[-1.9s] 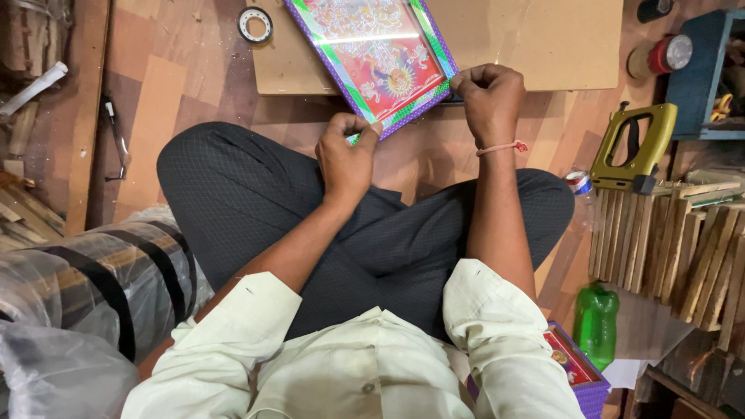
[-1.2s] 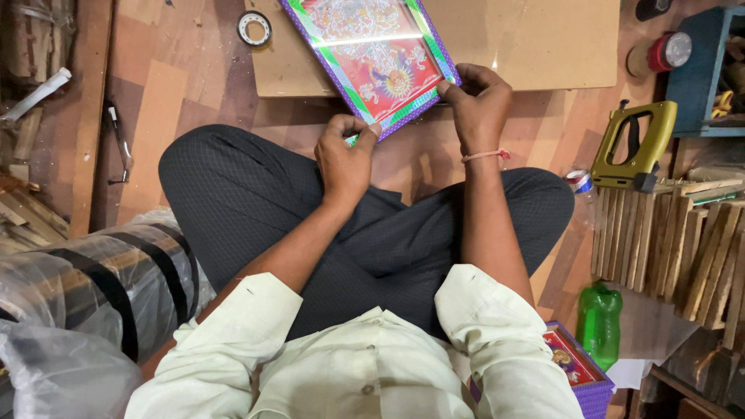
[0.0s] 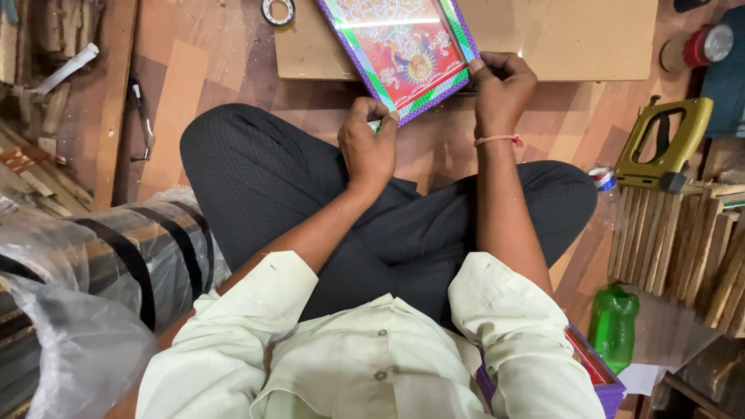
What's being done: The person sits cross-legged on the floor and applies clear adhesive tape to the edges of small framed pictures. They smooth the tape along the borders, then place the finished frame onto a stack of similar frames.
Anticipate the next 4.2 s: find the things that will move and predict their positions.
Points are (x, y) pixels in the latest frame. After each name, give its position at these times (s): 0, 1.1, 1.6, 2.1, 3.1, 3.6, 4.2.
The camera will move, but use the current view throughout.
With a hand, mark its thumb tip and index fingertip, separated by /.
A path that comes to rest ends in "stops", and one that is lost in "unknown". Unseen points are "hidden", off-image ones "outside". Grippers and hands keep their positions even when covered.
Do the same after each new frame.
left hand: (392, 114)/(382, 113) (390, 113)/(379, 111) (380, 116)/(376, 111) (377, 119)/(377, 112) (377, 106)/(384, 107) (357, 88)/(370, 92) (387, 113)/(381, 121)
right hand: (476, 60)/(480, 55) (518, 56)/(536, 64) (426, 124)/(439, 95) (401, 132)/(404, 104) (404, 138)/(404, 114) (413, 138)/(421, 114) (478, 62)/(489, 57)

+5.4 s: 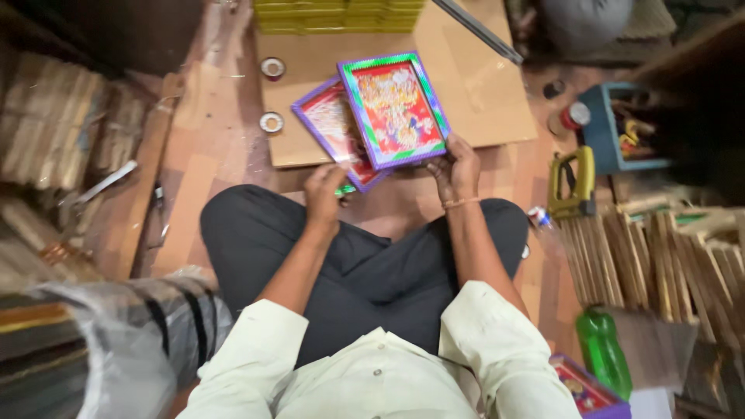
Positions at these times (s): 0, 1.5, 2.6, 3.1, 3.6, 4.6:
purple framed deity picture: (393, 109) (626, 213) (615, 292) stops
purple framed deity picture: (338, 130) (338, 130) (338, 130) (351, 129) stops
small roll of shiny green tape: (345, 191) (337, 194) (338, 197) (351, 192) (360, 182) hidden
left hand: (343, 165)/(346, 170) (339, 169)/(344, 175) (342, 173)/(345, 176) (352, 170)/(345, 161) (358, 178)/(339, 148) (378, 180)/(366, 190)
right hand: (453, 135)/(440, 129) (731, 220)/outside (605, 237)/(620, 229) (402, 175)/(418, 135) (401, 167)/(406, 153) (389, 174)/(388, 173)

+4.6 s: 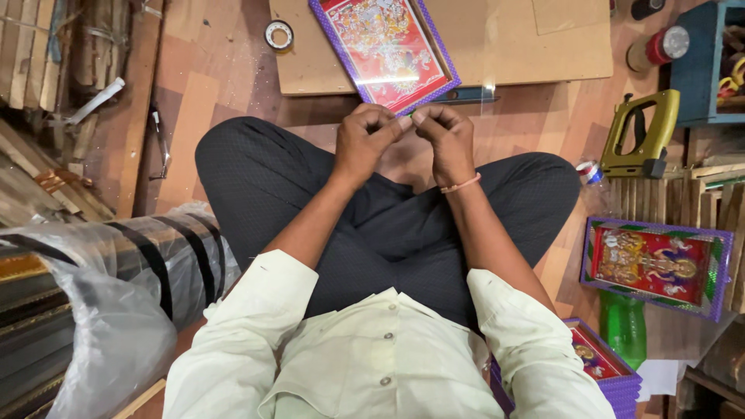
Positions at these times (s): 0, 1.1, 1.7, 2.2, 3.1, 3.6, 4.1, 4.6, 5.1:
left hand: (404, 124)/(389, 134) (383, 113)/(365, 115) (382, 112)/(366, 113) (381, 114)/(366, 114) (379, 116)/(359, 109) (379, 113)/(358, 103) (377, 111)/(359, 104) (374, 113)/(365, 106) (375, 109)/(370, 104)
right hand: (419, 115)/(418, 113) (454, 77)/(456, 81) (449, 78)/(463, 69) (450, 73)/(454, 72) (443, 71)/(459, 67) (435, 77)/(483, 54) (479, 69)/(481, 63) (394, 118)/(397, 93) (389, 122)/(390, 100)

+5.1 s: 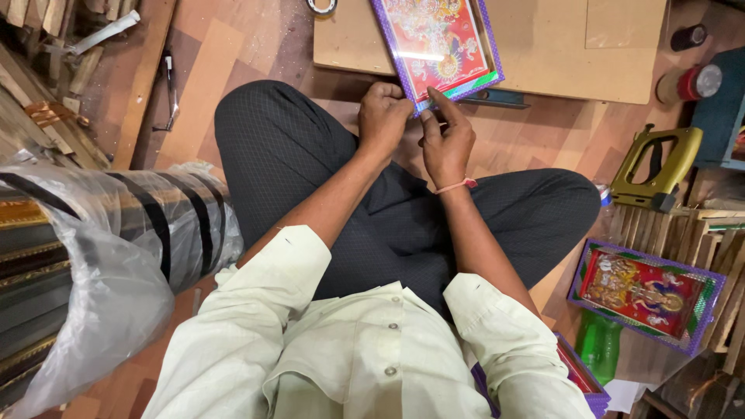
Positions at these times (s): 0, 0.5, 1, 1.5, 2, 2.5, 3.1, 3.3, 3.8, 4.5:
small roll of shiny green tape: hidden (397, 110) (388, 105) (379, 100) (404, 124) (433, 117) (427, 120) (435, 108) hidden hidden
left hand: (412, 97)/(406, 91) (403, 87)/(405, 99) (432, 107)/(424, 115) (379, 76)/(355, 64) (408, 104)/(407, 100) (444, 130)/(432, 70) (447, 125)/(430, 84) (436, 118)/(419, 123) (417, 102)/(396, 114) (417, 102)/(398, 100)
right hand: (425, 114)/(430, 90) (444, 112)/(452, 88) (494, 88)/(534, 82) (506, 76)/(505, 59) (531, 75)/(538, 64) (488, 89)/(484, 82) (453, 112)/(451, 109) (452, 102)/(453, 100) (529, 35)/(527, 38) (528, 40)/(528, 43)

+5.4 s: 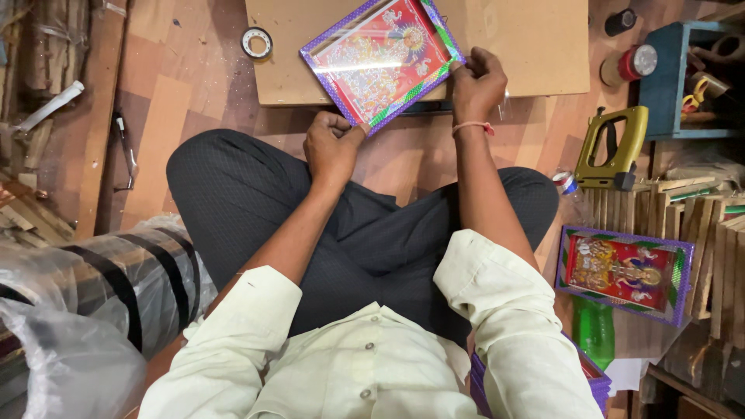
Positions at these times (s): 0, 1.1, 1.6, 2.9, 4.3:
left hand: (364, 126)/(347, 128) (362, 129)/(347, 128) (362, 129)/(352, 129) (356, 128)/(347, 123) (325, 83)/(324, 89)
right hand: (456, 50)/(474, 38) (458, 51)/(462, 52) (402, 87)/(453, 71) (382, 142)/(383, 111) (464, 94)/(475, 74)

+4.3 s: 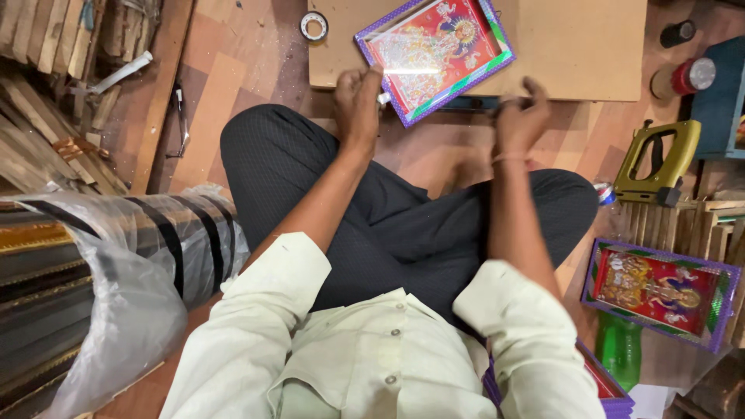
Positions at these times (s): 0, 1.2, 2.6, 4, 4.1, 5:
small roll of shiny green tape: (383, 99) (427, 141) hidden hidden hidden hidden
left hand: (377, 66)/(374, 73) (430, 147)/(406, 103) (416, 118)/(392, 133) (413, 114)/(395, 111) stops
right hand: (510, 90)/(524, 70) (484, 109)/(481, 106) (491, 85)/(490, 85) (486, 84)/(488, 89) (487, 84)/(488, 89) (482, 80)/(487, 74)

